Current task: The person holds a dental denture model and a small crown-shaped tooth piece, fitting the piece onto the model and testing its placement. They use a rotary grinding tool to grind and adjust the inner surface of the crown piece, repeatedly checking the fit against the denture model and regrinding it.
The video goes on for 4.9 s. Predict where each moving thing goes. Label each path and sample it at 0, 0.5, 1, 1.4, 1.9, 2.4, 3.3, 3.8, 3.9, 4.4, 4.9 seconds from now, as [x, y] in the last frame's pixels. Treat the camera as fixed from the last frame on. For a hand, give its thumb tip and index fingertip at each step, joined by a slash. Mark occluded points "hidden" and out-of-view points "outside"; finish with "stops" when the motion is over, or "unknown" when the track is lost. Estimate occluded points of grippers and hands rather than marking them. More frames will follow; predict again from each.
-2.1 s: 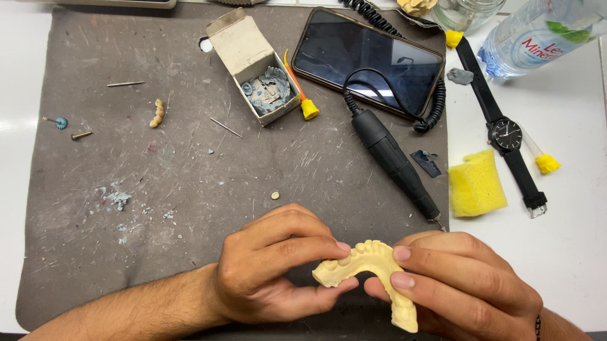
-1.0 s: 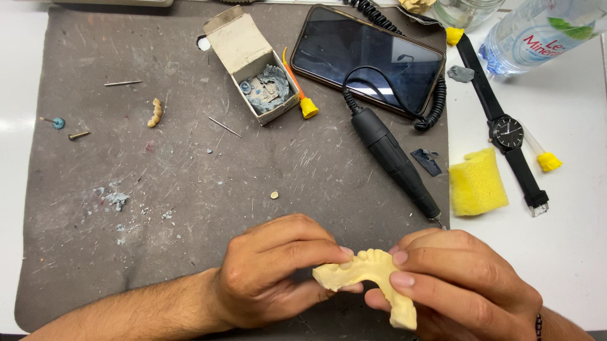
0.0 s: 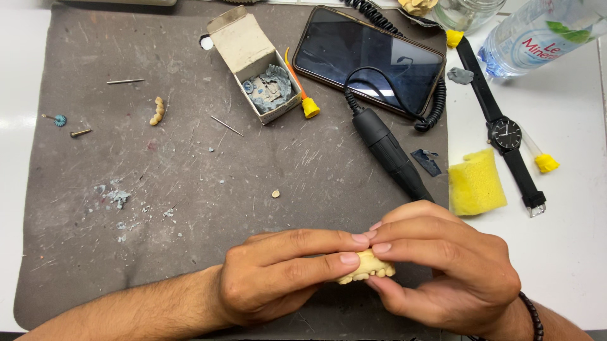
yellow dental arch model: [366, 266] [355, 250] [357, 252] [359, 257] [354, 235] [359, 230] [360, 241] [363, 247] [367, 253] [369, 261] [367, 262]
left hand: [339, 268]/[354, 255] [346, 273]/[349, 248] [347, 275]/[348, 252] [341, 269]/[341, 241] [344, 258]/[315, 239] [331, 248]/[344, 229] [339, 252]/[351, 220] [339, 252]/[349, 225] [341, 254]/[353, 223] [340, 252]/[346, 227] [336, 255]/[348, 231]
right hand: [365, 268]/[382, 240] [358, 266]/[373, 238] [361, 269]/[375, 244] [367, 278]/[378, 233] [382, 260]/[382, 219] [372, 257]/[380, 215] [364, 276]/[382, 226] [370, 286]/[381, 231] [379, 291]/[378, 224] [379, 295]/[369, 233] [374, 302]/[370, 243]

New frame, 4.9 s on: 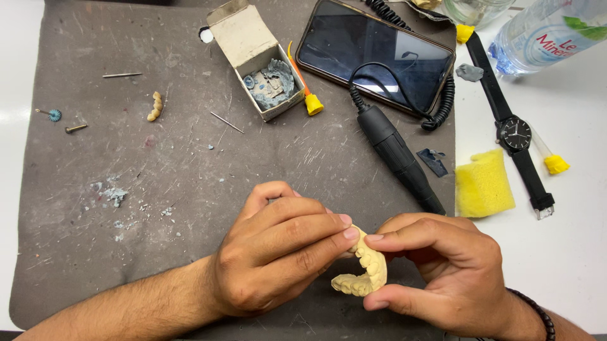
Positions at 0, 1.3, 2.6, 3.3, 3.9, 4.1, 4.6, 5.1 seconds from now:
yellow dental arch model: [372, 265] [388, 258] [368, 219] stops
small ivory tooth crown: hidden [351, 234] [342, 207] [358, 240] [359, 252] stops
black rotary grinding tool: [398, 158] [398, 158] [416, 159] [536, 246] [498, 300] [498, 298] [490, 294] [487, 293]
left hand: [339, 256]/[353, 233] [345, 251]/[353, 224] [327, 208]/[348, 214] [341, 247]/[354, 233] [348, 264]/[361, 248] [347, 262]/[359, 245] [348, 264]/[360, 248] [344, 260]/[357, 245]
right hand: [377, 304]/[374, 244] [404, 256]/[377, 227] [421, 192]/[415, 176] [481, 266]/[484, 228] [392, 279]/[413, 250] [391, 279]/[411, 249] [381, 270]/[400, 247] [378, 270]/[396, 246]

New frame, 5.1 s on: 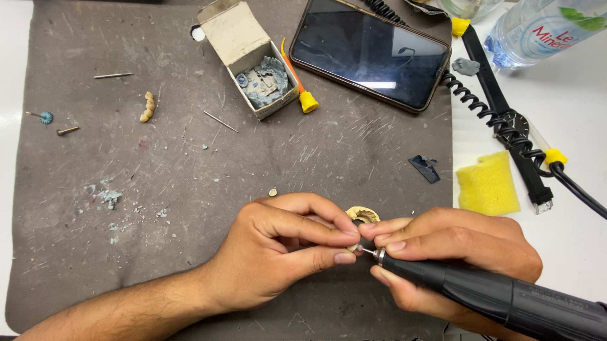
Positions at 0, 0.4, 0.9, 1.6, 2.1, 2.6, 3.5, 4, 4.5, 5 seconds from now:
black rotary grinding tool: [484, 290] [480, 294] [478, 291] [481, 290] [505, 292] [477, 310] [483, 303] [471, 304] [481, 298] [488, 287]
left hand: [341, 258]/[355, 243] [338, 253]/[352, 238] [341, 254]/[355, 236] [341, 253]/[354, 237] [339, 248]/[358, 234] [336, 246]/[360, 234] [339, 254]/[355, 241] stops
right hand: [375, 268]/[393, 244] [375, 265]/[394, 241] [373, 261]/[396, 239] [377, 264]/[396, 241] [395, 275]/[414, 246] [375, 272]/[394, 244] [374, 268]/[395, 244] [373, 263]/[391, 246] [376, 266]/[393, 247] [379, 270]/[397, 246]

